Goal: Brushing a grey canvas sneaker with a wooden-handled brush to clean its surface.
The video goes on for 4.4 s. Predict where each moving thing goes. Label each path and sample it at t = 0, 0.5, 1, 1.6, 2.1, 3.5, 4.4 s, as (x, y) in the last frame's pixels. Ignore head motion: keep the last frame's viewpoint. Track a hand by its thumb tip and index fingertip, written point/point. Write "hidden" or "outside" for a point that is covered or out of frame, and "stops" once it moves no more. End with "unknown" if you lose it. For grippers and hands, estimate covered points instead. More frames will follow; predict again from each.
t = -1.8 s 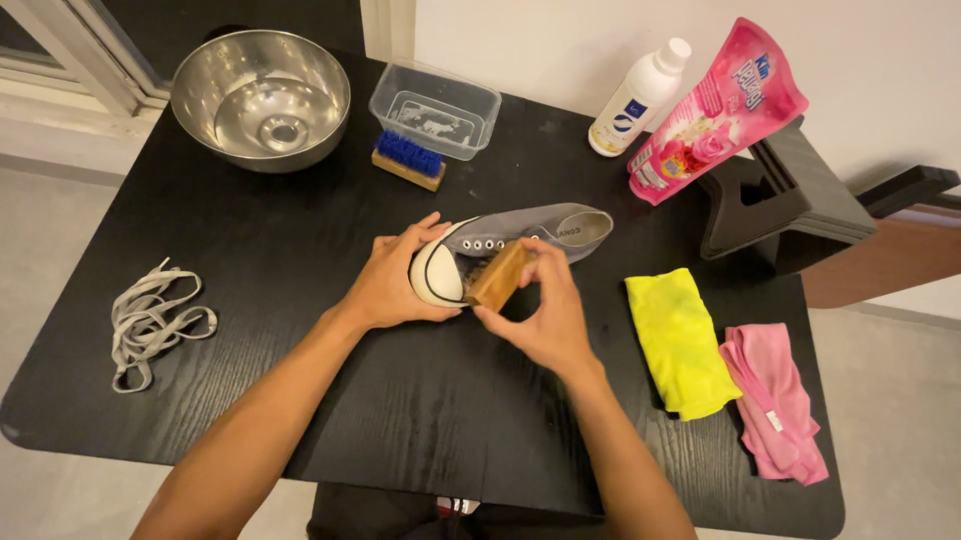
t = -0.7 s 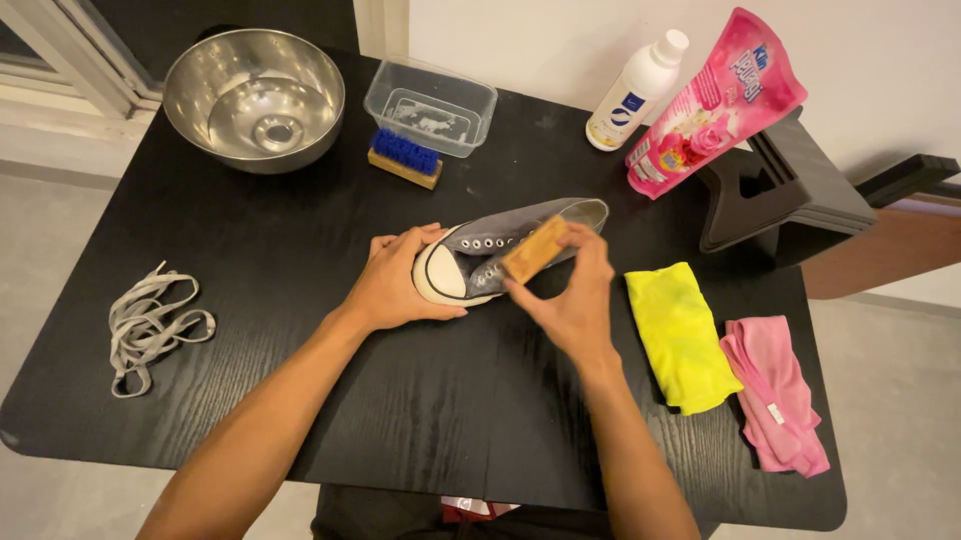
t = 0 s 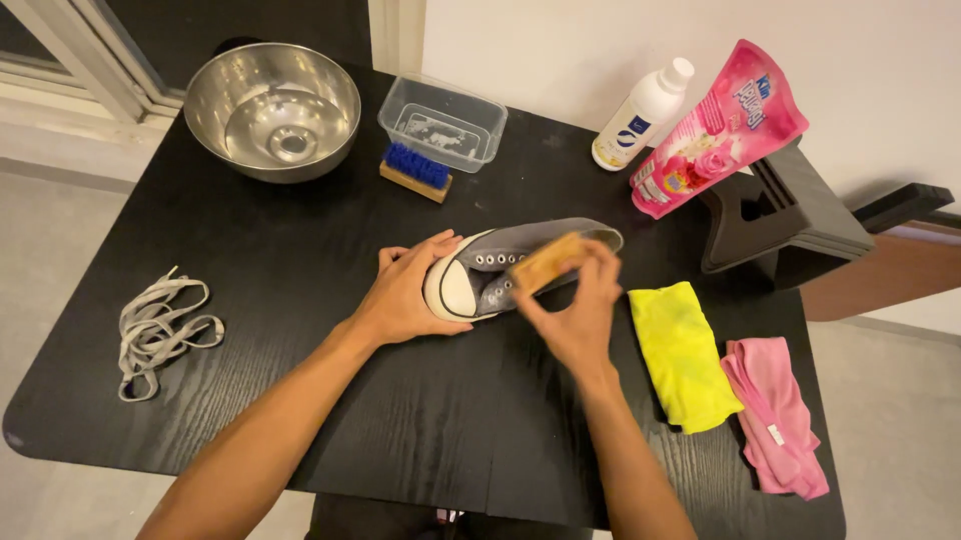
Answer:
grey canvas sneaker: (514, 262) (534, 271) (535, 277) (527, 277) stops
wooden brush with brown bristles: (548, 264) (517, 271) (622, 250) (570, 254) (591, 250) (550, 263) (598, 257)
left hand: (469, 336)/(453, 256) (476, 341)/(469, 271) (473, 337)/(478, 277) (475, 331)/(477, 272) (473, 332)/(469, 265) (475, 331)/(461, 262) (475, 330)/(462, 261)
right hand: (515, 297)/(564, 275) (488, 310)/(545, 298) (580, 261)/(642, 229) (528, 277)/(582, 235) (549, 272)/(599, 232) (517, 298)/(555, 243) (558, 280)/(603, 244)

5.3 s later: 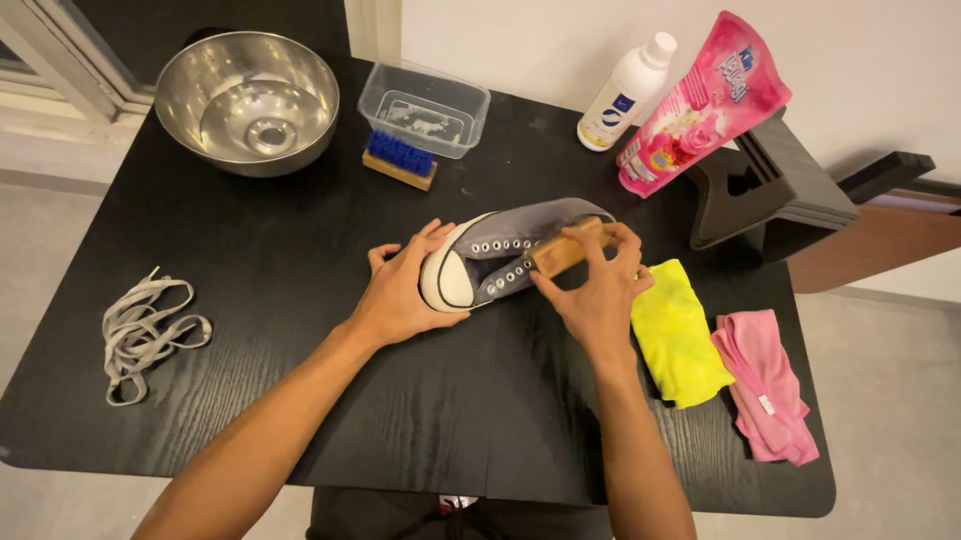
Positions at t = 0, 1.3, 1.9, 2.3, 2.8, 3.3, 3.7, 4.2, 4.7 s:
grey canvas sneaker: (514, 252) (520, 250) (526, 241) (515, 257) (525, 255) (482, 258) (492, 263) (500, 268) (515, 270)
wooden brush with brown bristles: (568, 247) (561, 246) (516, 261) (642, 233) (605, 231) (615, 231) (616, 238) (621, 234) (574, 238)
left hand: (468, 317)/(445, 250) (475, 317)/(461, 252) (476, 322)/(466, 254) (449, 314)/(453, 253) (460, 316)/(465, 256) (420, 316)/(414, 236) (426, 321)/(420, 242) (440, 325)/(440, 253) (459, 333)/(455, 261)
right hand: (535, 282)/(564, 234) (518, 271)/(568, 232) (482, 289)/(528, 239) (596, 246)/(660, 217) (561, 250)/(619, 250) (590, 253)/(646, 250) (615, 241)/(656, 248) (591, 245)/(648, 251) (533, 265)/(594, 260)

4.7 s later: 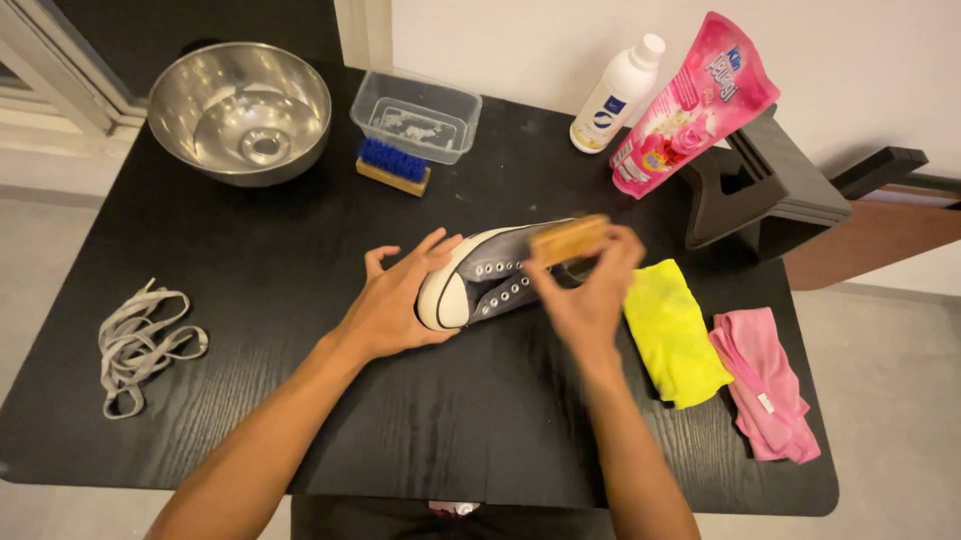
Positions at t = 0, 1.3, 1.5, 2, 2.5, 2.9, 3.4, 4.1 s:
grey canvas sneaker: (510, 273) (495, 270) (495, 267) (482, 266) (475, 272) (481, 271) (497, 275) (498, 285)
wooden brush with brown bristles: (569, 240) (617, 231) (620, 239) (610, 236) (606, 239) (606, 237) (568, 243) (531, 260)
left hand: (456, 336)/(451, 264) (430, 328)/(433, 253) (424, 326)/(427, 248) (419, 325)/(413, 248) (408, 328)/(400, 253) (418, 331)/(411, 249) (436, 337)/(429, 252) (447, 302)/(420, 250)
right hand: (529, 267)/(589, 262) (576, 254)/(635, 214) (613, 242)/(642, 220) (627, 237)/(621, 227) (626, 238)/(615, 236) (619, 237)/(629, 228) (535, 278)/(586, 242) (502, 294)/(550, 240)

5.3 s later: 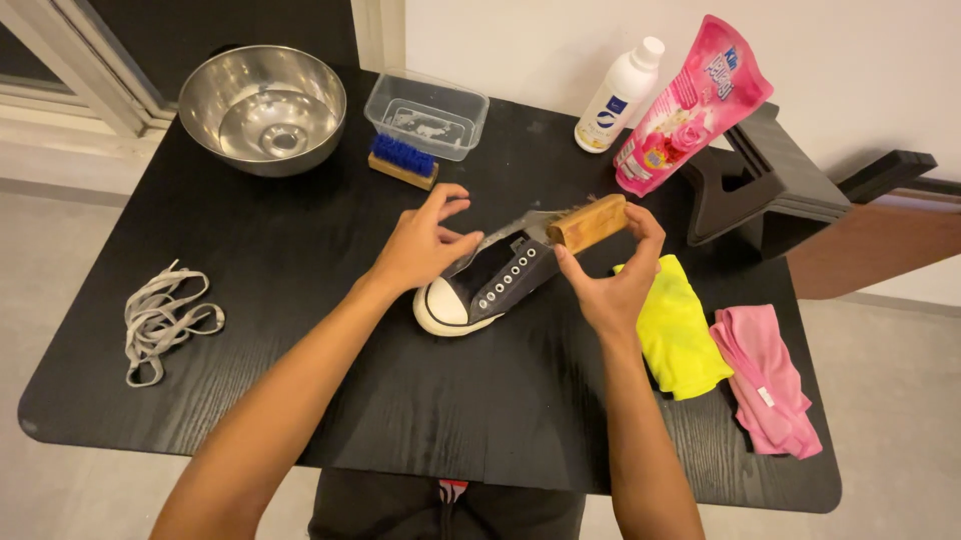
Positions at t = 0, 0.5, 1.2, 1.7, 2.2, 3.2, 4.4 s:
wooden brush with brown bristles: (589, 224) (508, 225) (488, 251) (498, 257) (517, 253) (567, 237) (544, 241)
left hand: (480, 241)/(466, 194) (460, 334)/(433, 225) (467, 345)/(441, 232) (469, 346)/(446, 240) (474, 337)/(446, 267) (459, 321)/(429, 251) (461, 323)/(428, 264)
right hand: (558, 245)/(629, 211) (474, 259)/(538, 220) (458, 288)/(509, 231) (465, 290)/(521, 234) (486, 281)/(537, 228) (533, 261)/(582, 223) (559, 263)/(553, 229)

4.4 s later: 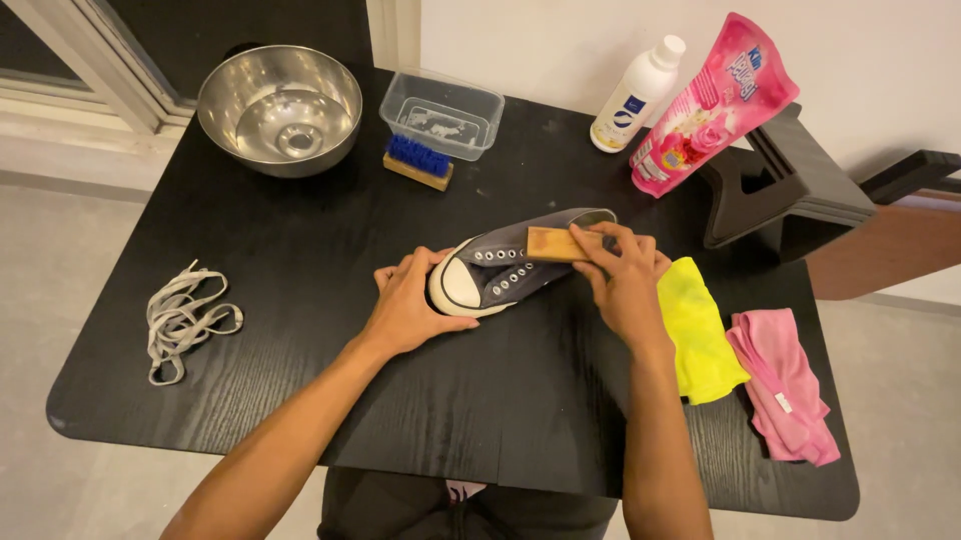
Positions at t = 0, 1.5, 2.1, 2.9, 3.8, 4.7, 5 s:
wooden brush with brown bristles: (560, 245) (564, 229) (499, 252) (490, 264) (492, 255) (490, 264) (481, 269)
right hand: (576, 266)/(570, 232) (577, 256)/(583, 222) (516, 278)/(516, 243) (504, 296)/(506, 259) (501, 289)/(515, 252) (500, 297)/(513, 256) (489, 302)/(502, 261)

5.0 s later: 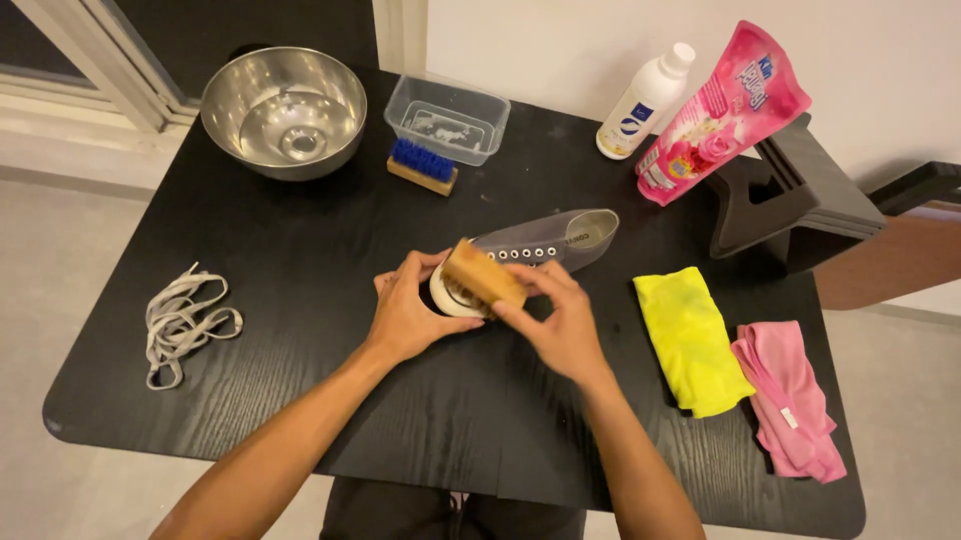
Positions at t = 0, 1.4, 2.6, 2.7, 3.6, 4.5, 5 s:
wooden brush with brown bristles: (483, 276) (496, 263) (541, 246) (545, 244) (545, 242) stops
left hand: (479, 329)/(443, 266) (479, 328)/(423, 225) (475, 325)/(433, 222) (477, 324)/(434, 222) (475, 324)/(441, 237) (472, 323)/(439, 243) (476, 324)/(441, 235)
right hand: (491, 310)/(505, 268) (500, 297)/(521, 263) (540, 270)/(560, 248) (544, 266)/(563, 249) (468, 275)/(482, 242) (514, 245)/(532, 215) (541, 238)/(567, 230)

